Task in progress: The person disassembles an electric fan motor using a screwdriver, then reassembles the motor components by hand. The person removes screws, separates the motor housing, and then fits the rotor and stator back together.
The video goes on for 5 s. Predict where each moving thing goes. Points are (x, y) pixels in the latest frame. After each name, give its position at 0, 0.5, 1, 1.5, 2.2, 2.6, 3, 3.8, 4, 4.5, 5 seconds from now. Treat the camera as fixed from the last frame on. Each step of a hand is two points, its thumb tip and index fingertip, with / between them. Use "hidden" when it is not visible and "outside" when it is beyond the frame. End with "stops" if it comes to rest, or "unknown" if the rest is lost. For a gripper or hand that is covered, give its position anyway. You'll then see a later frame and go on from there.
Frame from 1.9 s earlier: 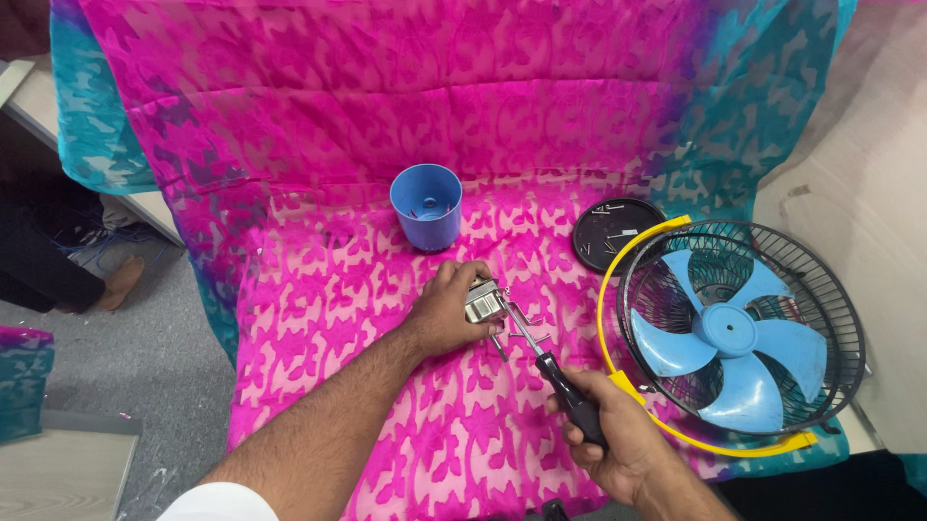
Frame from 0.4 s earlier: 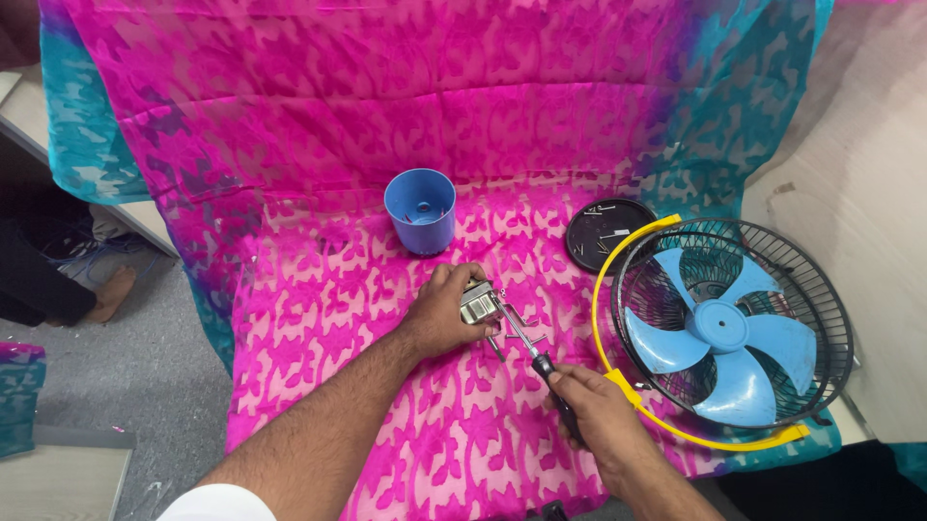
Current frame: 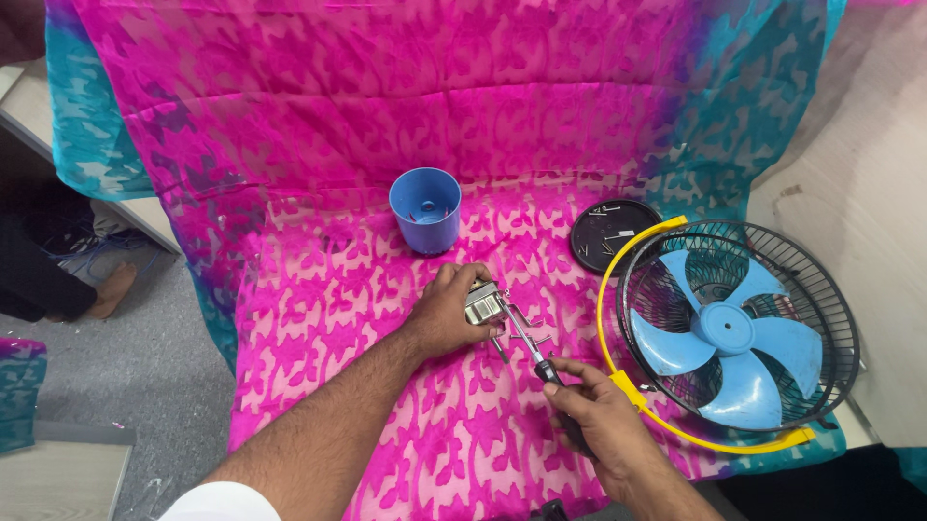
black-handled screwdriver: (550, 376) (553, 379) (550, 376) (550, 376) (547, 374) (550, 366) (550, 367) (548, 329) (530, 312) (501, 272) (501, 272)
right hand: (551, 389)/(550, 369) (559, 386)/(553, 377) (570, 375)/(553, 387) (564, 376)/(546, 387) (558, 373)/(547, 393) (550, 382)/(549, 374) (555, 389)/(558, 373) (547, 357)/(560, 318) (531, 339)/(543, 306) (499, 299)/(506, 305) (500, 297)/(502, 297)

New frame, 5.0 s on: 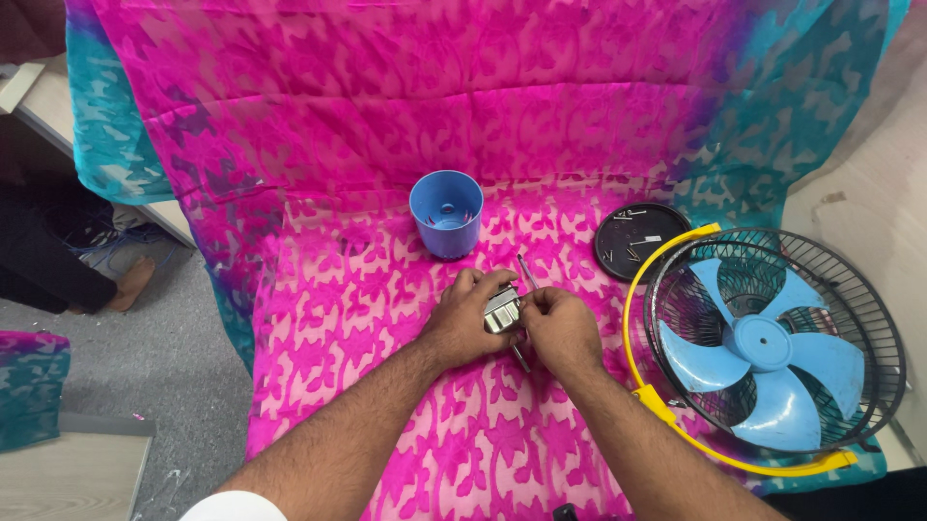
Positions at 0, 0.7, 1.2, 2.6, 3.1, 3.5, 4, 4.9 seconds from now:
left hand: (517, 347)/(512, 276) (516, 344)/(502, 271) (513, 345)/(506, 277) (515, 344)/(505, 268) (517, 345)/(511, 279) (516, 345)/(504, 268) (511, 341)/(496, 270) (511, 322)/(476, 261)
right hand: (526, 304)/(528, 304) (525, 305)/(526, 305) (524, 304)/(526, 306) (523, 300)/(527, 304) (524, 302)/(528, 304) (525, 301)/(528, 306) (553, 328)/(560, 325) (512, 328)/(530, 333)

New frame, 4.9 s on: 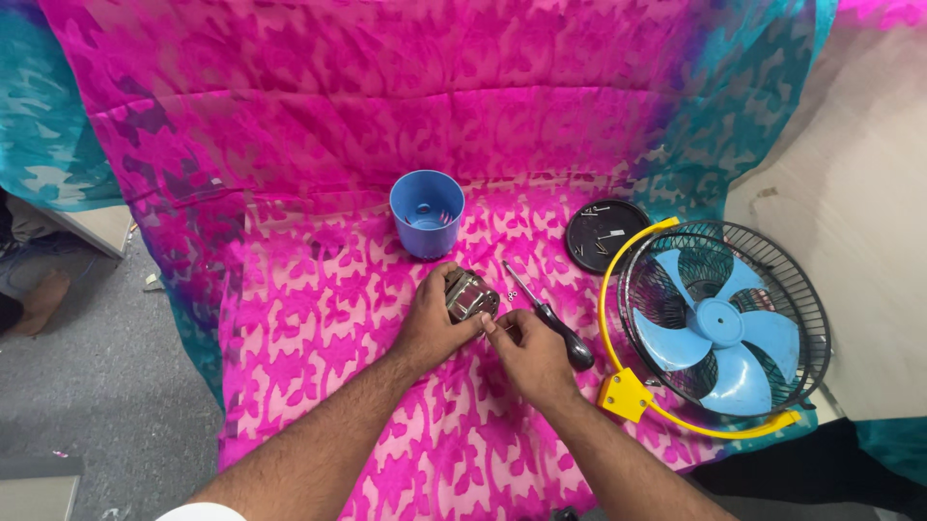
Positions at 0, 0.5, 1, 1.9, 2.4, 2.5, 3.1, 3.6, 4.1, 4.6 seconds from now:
rotor with shaft and metal housing: (478, 304) (476, 303) (481, 308) (473, 316) (528, 295) (534, 283) (527, 247) (536, 248) stops
stator with copper windings: (465, 291) (459, 291) (465, 295) (455, 295) (416, 295) (416, 300) (416, 303) (461, 295) (480, 297) (491, 269)
brass-colored motor end cap: (456, 281) (450, 279) (457, 282) (446, 279) (401, 311) (401, 320) (404, 324) (442, 300) (457, 291) (441, 305)
left hand: (485, 319)/(448, 261) (480, 324)/(447, 264) (488, 329)/(459, 271) (441, 273)/(447, 266) (385, 277)/(405, 282) (386, 282)/(401, 288) (387, 284)/(406, 292) (432, 274)/(444, 281) (449, 270)/(456, 275) (428, 283)/(425, 286)
right hand: (487, 324)/(503, 328) (491, 318)/(483, 341) (491, 338)/(500, 337) (456, 337)/(487, 277) (546, 287)/(527, 290) (538, 277)/(537, 285) (527, 247)/(549, 245) (529, 269)/(569, 230) (475, 333)/(497, 265) (491, 300)/(512, 236)

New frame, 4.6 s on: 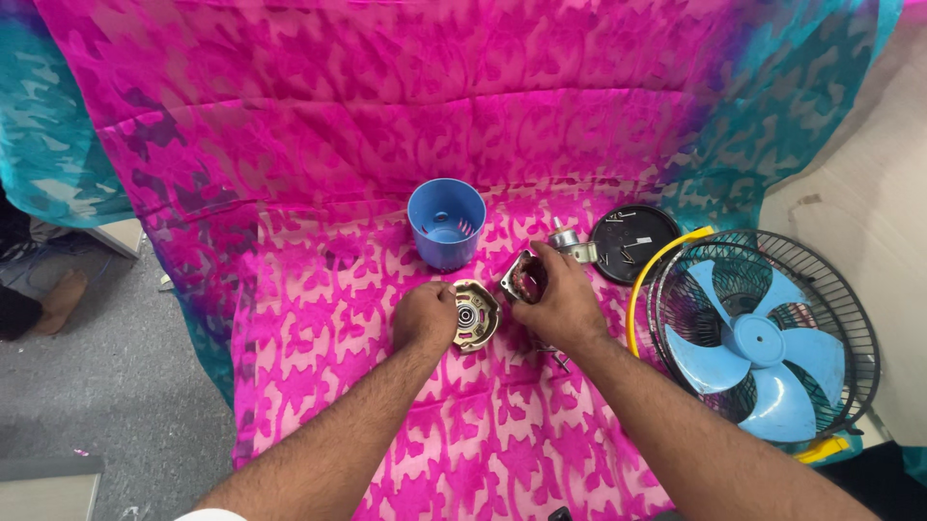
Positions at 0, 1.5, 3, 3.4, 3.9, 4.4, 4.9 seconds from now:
rotor with shaft and metal housing: (574, 249) (574, 249) (509, 230) (504, 223) stops
stator with copper windings: (523, 278) (478, 260) stops
brass-colored motor end cap: (469, 314) (413, 275) stops
left hand: (452, 288)/(448, 290) (432, 336)/(371, 293) (421, 354)/(397, 311) (420, 352)/(404, 309) stops
right hand: (519, 306)/(540, 240) (445, 307)/(449, 300) (504, 245)/(534, 217) (470, 311)/(475, 301) (561, 311)/(571, 298) (527, 320)/(531, 302) (514, 323)/(499, 312)

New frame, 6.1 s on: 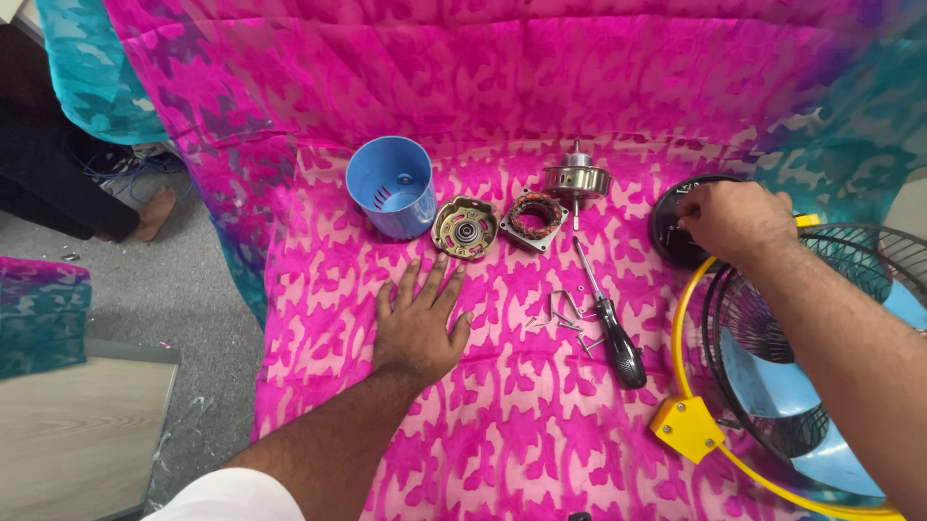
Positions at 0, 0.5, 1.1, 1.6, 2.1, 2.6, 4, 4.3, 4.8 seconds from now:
right hand: (684, 221)/(687, 214) (586, 294)/(585, 287) (648, 227)/(651, 217) (583, 310)/(583, 299) (578, 307)/(590, 294) (614, 254)/(621, 251) (726, 202)/(754, 196) (582, 308)/(590, 291) (579, 327)/(579, 303)

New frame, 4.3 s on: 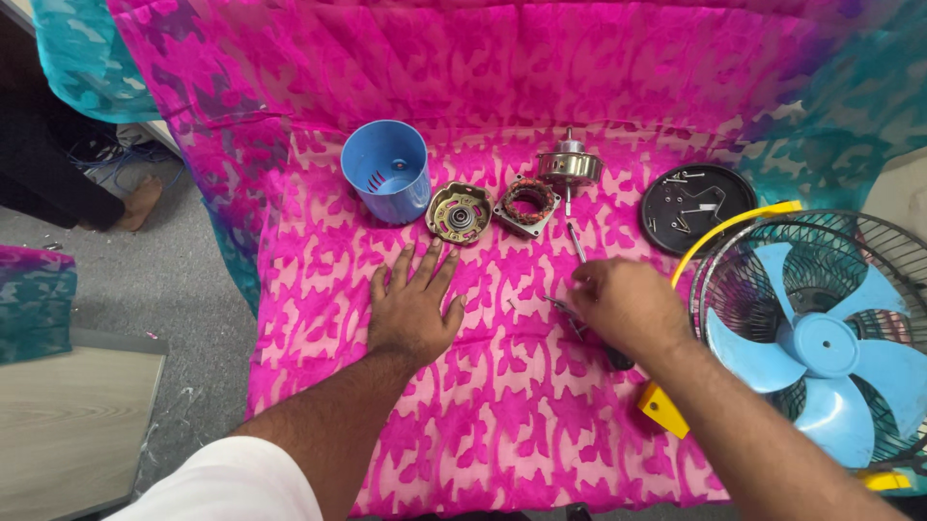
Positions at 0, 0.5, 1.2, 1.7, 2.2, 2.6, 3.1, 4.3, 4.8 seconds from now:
black-handled screwdriver: (582, 258) (582, 258) (582, 258) (582, 258) (582, 258) (582, 258) (582, 258) (597, 289) (611, 257)
right hand: (574, 294)/(583, 277) (571, 313)/(572, 290) (687, 204)/(696, 202) (520, 310)/(536, 301) (650, 211)/(660, 219) (593, 299)/(600, 290) (584, 343)/(579, 323) (601, 316)/(620, 278) (597, 276)/(621, 242)

